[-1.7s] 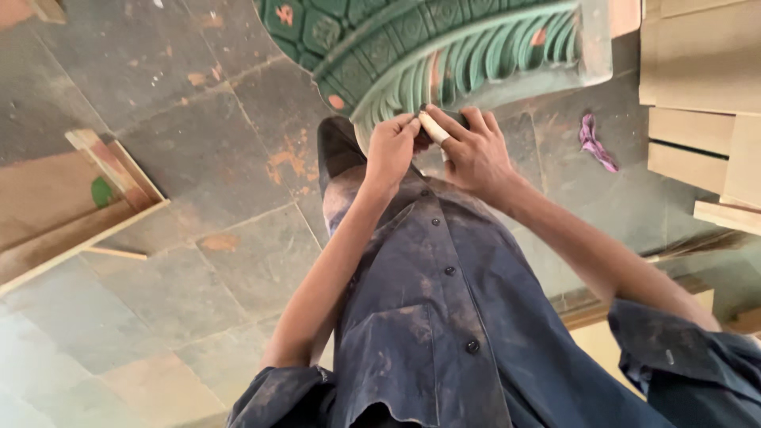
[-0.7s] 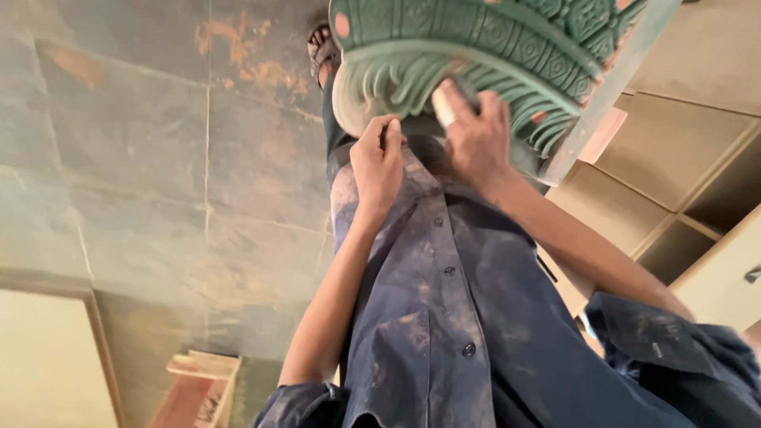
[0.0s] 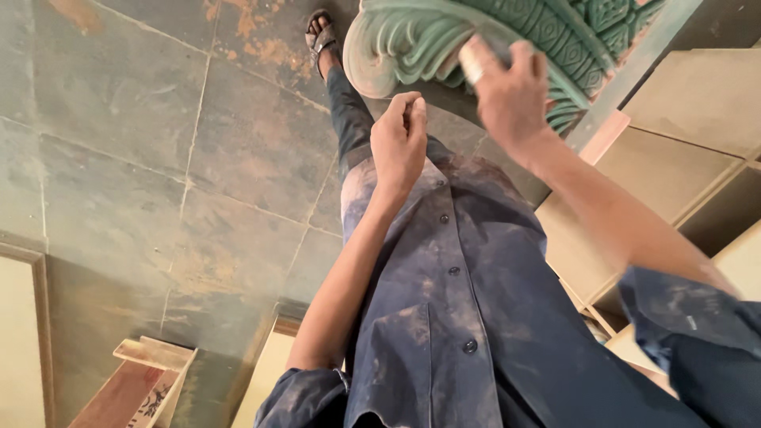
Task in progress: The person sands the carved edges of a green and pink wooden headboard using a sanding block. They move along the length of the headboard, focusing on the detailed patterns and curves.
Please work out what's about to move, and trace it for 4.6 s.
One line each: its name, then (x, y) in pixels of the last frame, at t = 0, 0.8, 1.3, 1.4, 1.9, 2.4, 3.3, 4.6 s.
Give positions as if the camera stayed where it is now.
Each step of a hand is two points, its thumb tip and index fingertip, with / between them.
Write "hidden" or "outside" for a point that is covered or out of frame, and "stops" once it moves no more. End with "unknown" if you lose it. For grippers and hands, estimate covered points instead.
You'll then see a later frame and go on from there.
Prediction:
folded grey sandpaper piece: (495, 51) (496, 57) (478, 67) (503, 51) (485, 71) (503, 54) (511, 53) (479, 88)
left hand: (420, 99)/(417, 94) (430, 102)/(426, 95) (435, 100)/(430, 93) (441, 97)/(435, 88) (450, 90)/(444, 81) (449, 88)/(444, 80) (446, 105)/(444, 74) (449, 104)/(445, 72)
right hand: (472, 88)/(467, 64) (472, 90)/(466, 73) (485, 90)/(470, 62) (486, 88)/(469, 57) (488, 95)/(474, 67) (500, 87)/(488, 44) (486, 87)/(479, 64) (481, 97)/(476, 71)

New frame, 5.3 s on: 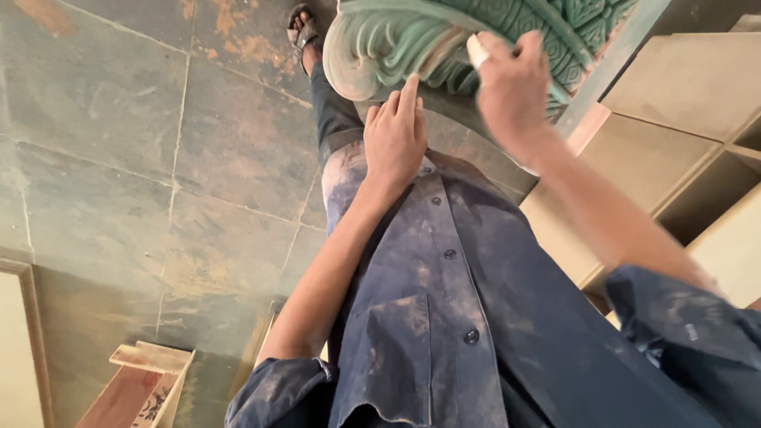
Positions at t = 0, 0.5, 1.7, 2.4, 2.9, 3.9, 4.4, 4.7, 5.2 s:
folded grey sandpaper piece: (495, 48) (470, 71) (461, 70) (462, 69) (420, 102) (450, 67) (473, 38) (422, 98) (437, 78)
left hand: (418, 104)/(413, 74) (427, 107)/(423, 77) (364, 82)/(358, 58) (403, 86)/(397, 63) (399, 85)/(393, 60) (404, 85)/(395, 59) (402, 89)/(396, 63) (405, 85)/(400, 55) (409, 57)/(417, 31)
right hand: (471, 88)/(466, 61) (471, 99)/(460, 74) (458, 90)/(447, 69) (458, 103)/(451, 78) (438, 103)/(424, 77) (460, 88)/(448, 66) (466, 52)/(458, 29) (432, 106)/(425, 86) (431, 90)/(451, 67)

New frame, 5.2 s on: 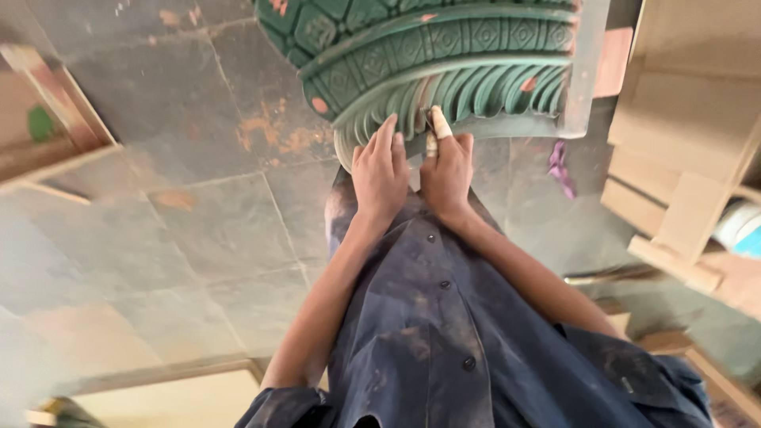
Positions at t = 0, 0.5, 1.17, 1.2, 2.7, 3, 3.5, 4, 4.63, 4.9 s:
folded grey sandpaper piece: (429, 124) (396, 118) (393, 119) (397, 114) (402, 124) (396, 142) (398, 127) (409, 102) (434, 74) (441, 71)
left hand: (397, 136)/(393, 114) (362, 156)/(366, 137) (352, 153)/(357, 135) (352, 154)/(358, 135) (351, 137)/(358, 122) (342, 127)/(349, 110) (338, 117)/(344, 98) (339, 114)/(340, 94) (380, 127)/(373, 111) (392, 134)/(384, 119)
right hand: (430, 135)/(435, 109) (396, 131)/(407, 117) (392, 127)/(399, 117) (393, 124)/(401, 114) (399, 148)/(383, 123) (403, 159)/(382, 150) (401, 151)/(390, 148) (411, 125)/(403, 126) (437, 107)/(424, 103) (435, 103)/(421, 98)

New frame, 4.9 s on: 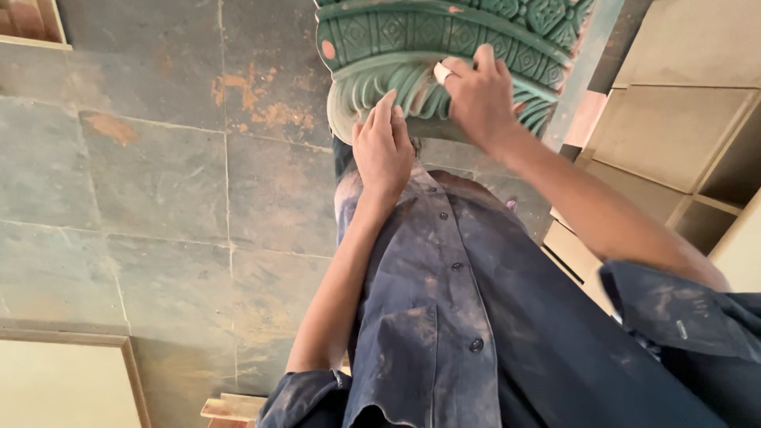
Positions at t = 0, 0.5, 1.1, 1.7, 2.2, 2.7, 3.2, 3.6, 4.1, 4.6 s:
folded grey sandpaper piece: (461, 69) (445, 86) (450, 85) (468, 90) (459, 111) (479, 91) (491, 81) (466, 101) (461, 101) (460, 93)
left hand: (397, 109)/(393, 92) (391, 109)/(388, 92) (396, 105)/(394, 88) (397, 115)/(395, 97) (399, 118)/(398, 101) (399, 117)/(397, 100) (401, 122)/(399, 105) (404, 123)/(403, 105) (410, 122)/(411, 103) (412, 114)/(413, 98)
right hand: (445, 99)/(433, 90) (443, 110)/(436, 108) (443, 102)/(438, 98) (461, 109)/(455, 96) (462, 113)/(457, 123) (482, 105)/(472, 98) (480, 111)/(467, 91) (477, 112)/(467, 93) (457, 126)/(446, 105) (451, 127)/(452, 119)

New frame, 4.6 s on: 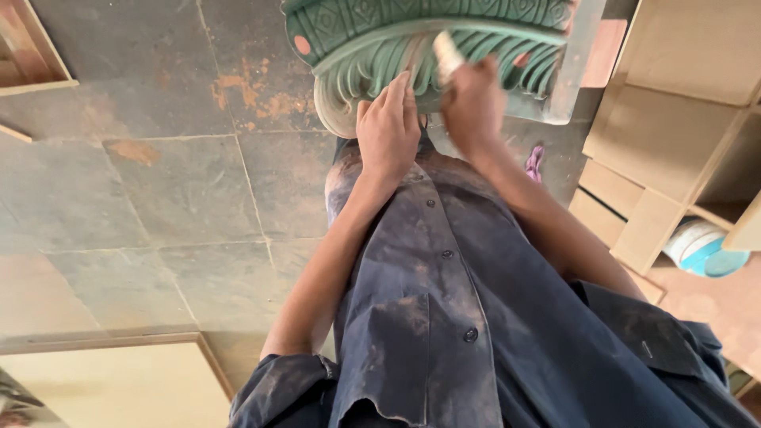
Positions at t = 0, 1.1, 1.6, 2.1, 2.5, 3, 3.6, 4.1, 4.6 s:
folded grey sandpaper piece: (459, 52) (427, 65) (387, 103) (375, 43) outside (345, 23) outside (332, 17) (354, 49)
left hand: (409, 91)/(408, 73) (377, 65)/(384, 51) (360, 88)/(356, 90) (383, 52)/(411, 35) (388, 69)/(395, 67) (363, 73)/(376, 68) (354, 59)/(359, 58) (350, 73)/(367, 69) (368, 115)/(374, 111)
right hand: (455, 92)/(455, 83) (418, 89)/(420, 73) (384, 114)/(385, 93) (395, 125)/(409, 108) (407, 155)/(417, 139) (370, 179)/(383, 166) (366, 196)/(383, 184) (364, 197)/(378, 185) (370, 184)/(382, 170)

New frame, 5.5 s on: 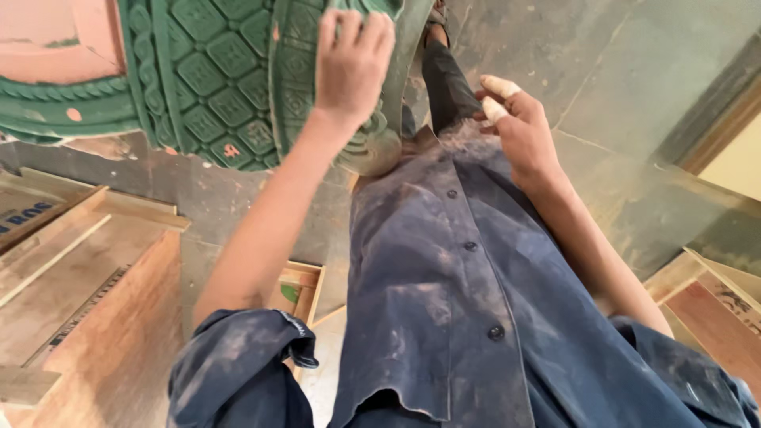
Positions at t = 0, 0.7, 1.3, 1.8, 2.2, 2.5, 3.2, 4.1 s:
folded grey sandpaper piece: (339, 24) (299, 38) (315, 48) (308, 58) (305, 31) outside (312, 29) outside
left hand: (373, 32)/(377, 16) (356, 57)/(360, 52) (366, 64)/(373, 51) (363, 77)/(373, 52) (348, 76)/(363, 56) (309, 39)/(327, 21) (341, 75)/(356, 58) (328, 30)/(336, 14)
right hand: (487, 104)/(481, 82) (491, 112)/(485, 88) (487, 109)/(484, 83) (472, 109)/(473, 86) (469, 112)/(470, 87) (473, 114)/(473, 89) (476, 119)/(475, 95) (481, 108)/(475, 85)

